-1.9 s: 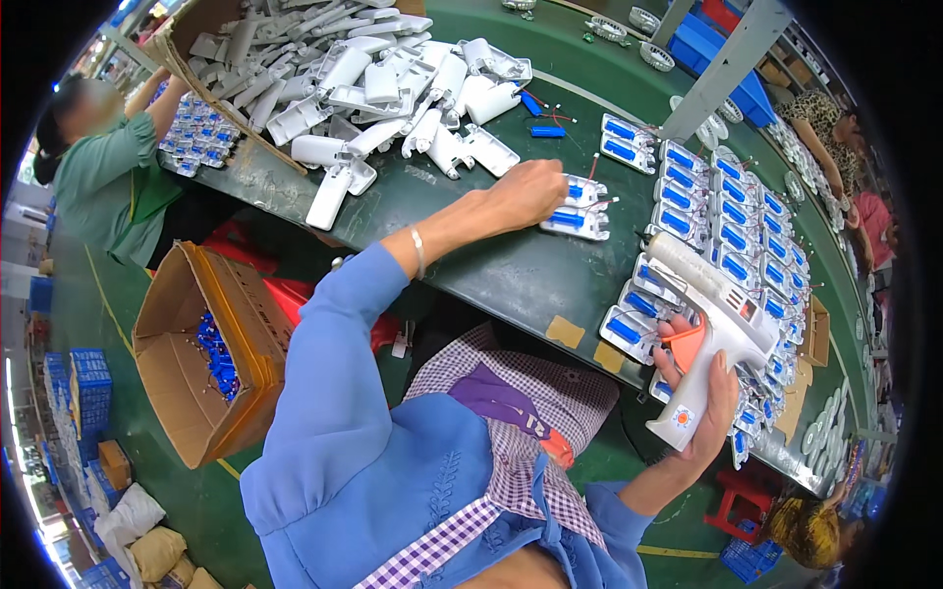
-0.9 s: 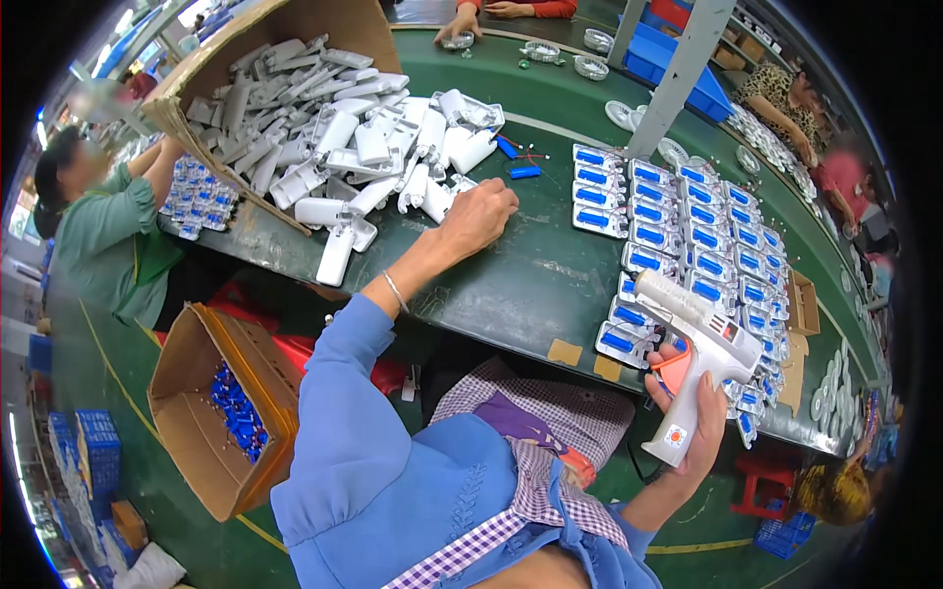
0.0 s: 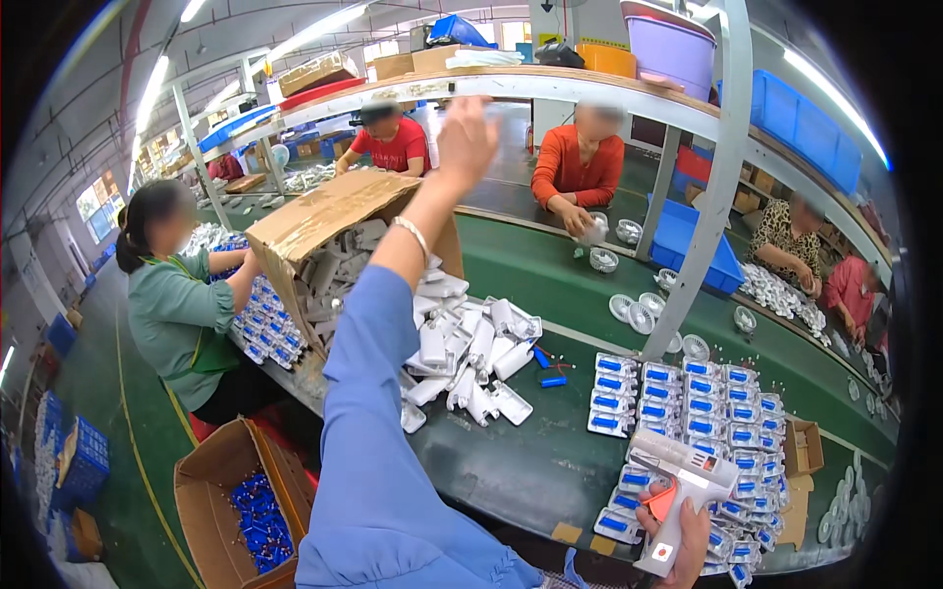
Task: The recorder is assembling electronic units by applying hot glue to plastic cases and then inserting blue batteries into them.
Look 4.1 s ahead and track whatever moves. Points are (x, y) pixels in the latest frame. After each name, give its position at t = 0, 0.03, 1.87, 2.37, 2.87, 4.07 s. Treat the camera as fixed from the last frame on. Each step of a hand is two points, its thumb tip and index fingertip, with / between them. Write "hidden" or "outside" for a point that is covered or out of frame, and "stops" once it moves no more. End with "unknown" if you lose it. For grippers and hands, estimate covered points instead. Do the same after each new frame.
white hot glue gun with orange trigger: (688, 480) (689, 479) (673, 475) (671, 494) (669, 494) (630, 547)
left hand: (495, 120)/(483, 104) (489, 99)/(475, 82) unknown
right hand: (691, 498)/(677, 488) (690, 495)/(676, 486) (659, 497)/(652, 479) (648, 511)/(647, 495) (648, 517)/(648, 498) (629, 525)/(627, 507)

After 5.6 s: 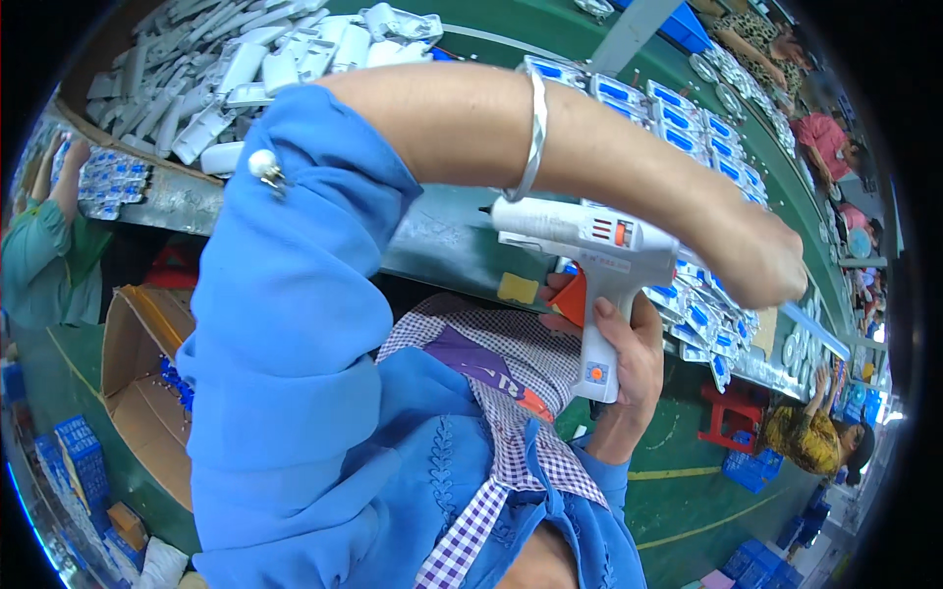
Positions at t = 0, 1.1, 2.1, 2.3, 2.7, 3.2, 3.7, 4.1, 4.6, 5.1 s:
white hot glue gun with orange trigger: (607, 253) (655, 254) (666, 263) (671, 266) (666, 264) (657, 257) (619, 220) (575, 196) (576, 189) (586, 177)
long translucent glue stick: (781, 305) (797, 328) (797, 348) (801, 357) (803, 351) (802, 345) (786, 274) (755, 210) (754, 203) (745, 188)
white plastic case: (450, 118) (450, 118) (496, 155) (496, 152) (472, 160) stops
white plastic case: hidden (369, 129) (494, 194) (483, 205) stops
blue battery with wire lead: (467, 85) (467, 85) (467, 85) (467, 85) (476, 84) (466, 122) (439, 124) (432, 132) (437, 117) (460, 143)
left hand: (754, 286)/(756, 288) (355, 128)/(368, 115) (480, 174)/(485, 167) (496, 139)/(493, 130) (481, 106)/(473, 100) (463, 127)/(458, 113) (439, 137)/(435, 95) (434, 139)/(421, 125) (441, 131)/(429, 125) (460, 155)/(446, 145)
right hand: (602, 301)/(592, 264) (642, 293)/(637, 258) (655, 308)/(649, 271) (657, 311)/(650, 277) (652, 309)/(645, 272) (646, 302)/(639, 268) (608, 252)/(598, 226) (569, 226)/(557, 207) (570, 220)/(557, 211) (578, 209)/(566, 197)

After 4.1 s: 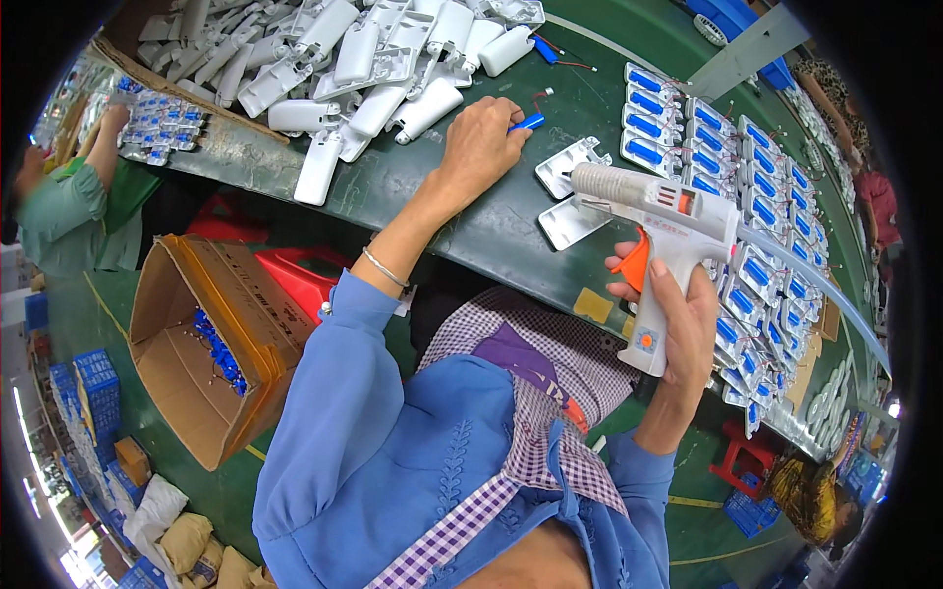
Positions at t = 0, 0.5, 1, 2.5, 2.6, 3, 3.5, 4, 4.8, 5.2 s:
white hot glue gun with orange trigger: (670, 228) (672, 221) (680, 209) (681, 206) (682, 206) (689, 222) (700, 238) (710, 252) (693, 284) (676, 287)
long translucent glue stick: (830, 290) (831, 283) (824, 262) (822, 253) (821, 253) (823, 277) (833, 319) (837, 342) (832, 353) (819, 338)
blue battery with wire lead: (528, 124) (541, 111) (561, 144) (566, 169) (567, 170) (567, 171) (559, 166) stops
blue battery with wire lead: (545, 52) (545, 52) (545, 52) (545, 52) (545, 52) (545, 52) (545, 52) (576, 24) (468, 29) (468, 188)
blue battery with wire lead: hidden hidden hidden hidden hidden hidden hidden (581, 38) (511, 134) (511, 134)
left hand: (526, 130)/(514, 114) (540, 125)/(525, 116) (555, 154)/(540, 140) (558, 173)/(549, 163) (558, 173)/(550, 163) (558, 173)/(551, 163) (560, 94)/(559, 94) (572, 23)/(570, 23) (470, 43)/(473, 27) (473, 193)/(468, 173)
right hand: (661, 258)/(648, 233) (662, 252)/(647, 237) (668, 240)/(655, 223) (671, 237)/(657, 222) (672, 239)/(658, 224) (674, 260)/(662, 242) (694, 272)/(676, 239) (700, 285)/(682, 251) (682, 323)/(668, 291) (667, 326)/(652, 296)

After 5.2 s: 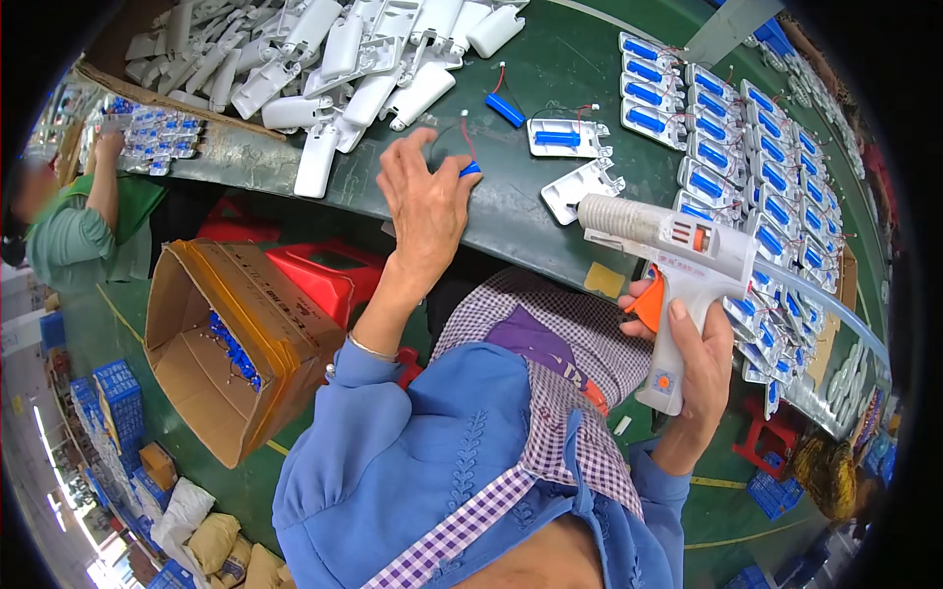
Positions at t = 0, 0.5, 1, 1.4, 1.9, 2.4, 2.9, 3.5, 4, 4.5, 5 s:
white hot glue gun with orange trigger: (687, 258) (677, 258) (671, 240) (697, 263) (691, 261) (677, 257) (689, 242) (693, 253) (707, 267) (708, 270) (698, 248)
long translucent glue stick: (837, 308) (830, 306) (854, 366) (874, 389) (838, 340) (837, 329) (839, 311) (838, 328) (842, 348) (844, 355) (844, 322)
blue battery with wire lead: (466, 171) (463, 183) (463, 173) (463, 173) (463, 173) (463, 173) (463, 173) (476, 172) (525, 168) (569, 186) (575, 186)
left hand: (472, 176)/(465, 156) (476, 194)/(452, 154) (770, 360)/(783, 319) (825, 387)/(826, 349) (607, 216)/(607, 193) (568, 234)/(548, 170) (557, 215)/(542, 154) (472, 177)/(446, 166) (523, 176)/(512, 164) (563, 192)/(555, 175) (568, 186)/(560, 175)
right hand: (679, 299)/(662, 269) (666, 296)/(653, 277) (671, 336)/(677, 296) (679, 389)/(694, 352) (671, 304)/(663, 272) (662, 298)/(651, 277) (676, 274)/(665, 257) (688, 287)/(673, 255) (698, 301)/(683, 265) (697, 307)/(684, 271) (688, 279)/(672, 248)

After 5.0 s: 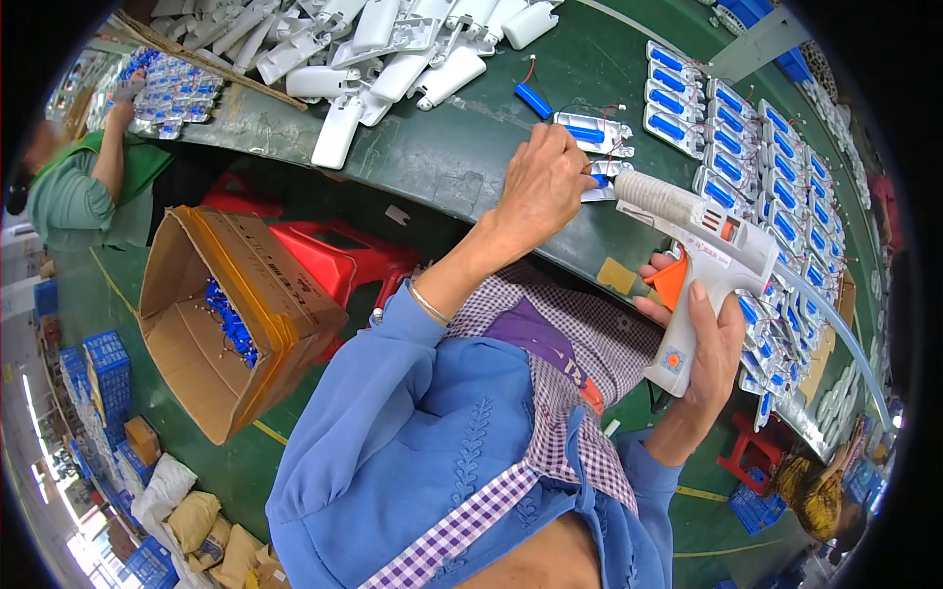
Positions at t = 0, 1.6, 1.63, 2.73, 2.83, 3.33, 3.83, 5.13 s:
white hot glue gun with orange trigger: (712, 250) (734, 284) (733, 287) (741, 303) (742, 304) (748, 310) (751, 305) hidden
long translucent glue stick: (846, 333) (842, 386) (841, 389) (835, 414) (834, 416) (833, 421) (831, 419) hidden
white plastic case: (594, 135) (596, 137) (596, 136) (633, 140) (644, 144) (673, 160) (666, 189) (666, 189)
white plastic case: (601, 181) (593, 178) (593, 178) (622, 170) (629, 172) (659, 182) (663, 189) hidden
blue battery with wire lead: (585, 134) (586, 134) (586, 135) (626, 137) (637, 139) (669, 154) (657, 186) (657, 186)
blue battery with wire lead: (595, 181) (580, 178) (580, 178) (608, 166) (618, 167) (650, 178) (653, 184) hidden
left hand: (588, 180)/(581, 169) (565, 147)/(565, 137) (565, 148)/(564, 138) (595, 142)/(594, 139) (605, 141)/(606, 138) (638, 151)/(637, 147) (527, 103)/(526, 91) (422, 73)/(417, 61)
right hand: (702, 279)/(686, 249) (727, 315)/(715, 279) (727, 316)/(714, 281) (730, 336)/(720, 296) (731, 337)/(723, 298) (737, 340)/(729, 302) (739, 341)/(734, 303) unknown

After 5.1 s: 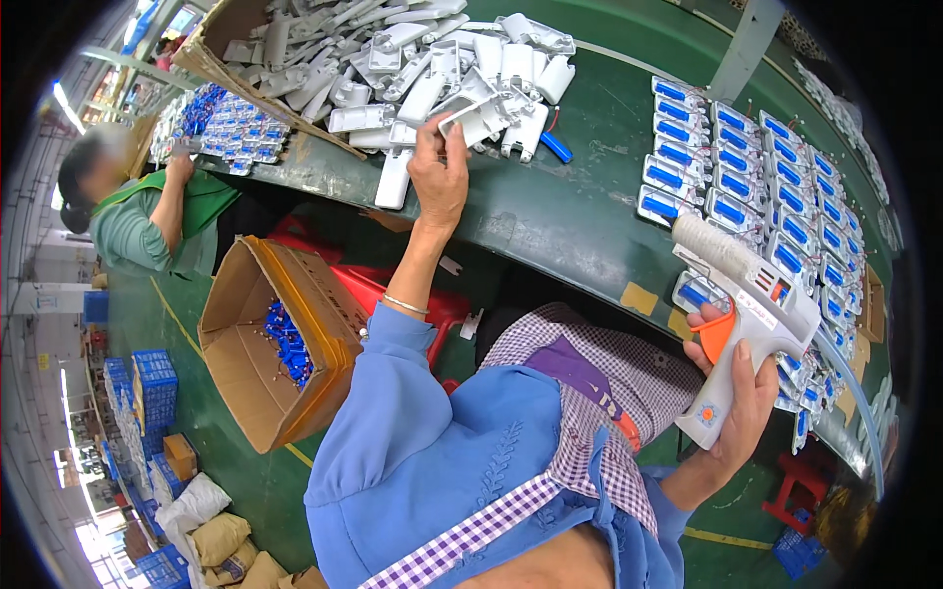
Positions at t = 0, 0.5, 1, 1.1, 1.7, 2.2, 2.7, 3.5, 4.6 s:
white hot glue gun with orange trigger: hidden (758, 312) (763, 319) (762, 318) (756, 314) (755, 313) (781, 255) (723, 225) (751, 281)
long translucent glue stick: hidden (858, 411) (856, 421) (855, 418) (857, 408) hidden hidden (864, 278) (873, 375)
white plastic case: (483, 118) (586, 213) stops
white plastic case: (525, 130) (524, 126) (537, 110) (525, 130) (557, 149) (598, 186) (575, 184) stops
left hand: (459, 129)/(455, 119) (546, 161)/(516, 152) (549, 143)/(511, 101) (559, 160)/(526, 122) (574, 183)/(559, 178) (597, 220)/(596, 186) (304, 327)/(275, 305) (380, 297)/(366, 281) (319, 251)/(317, 244)

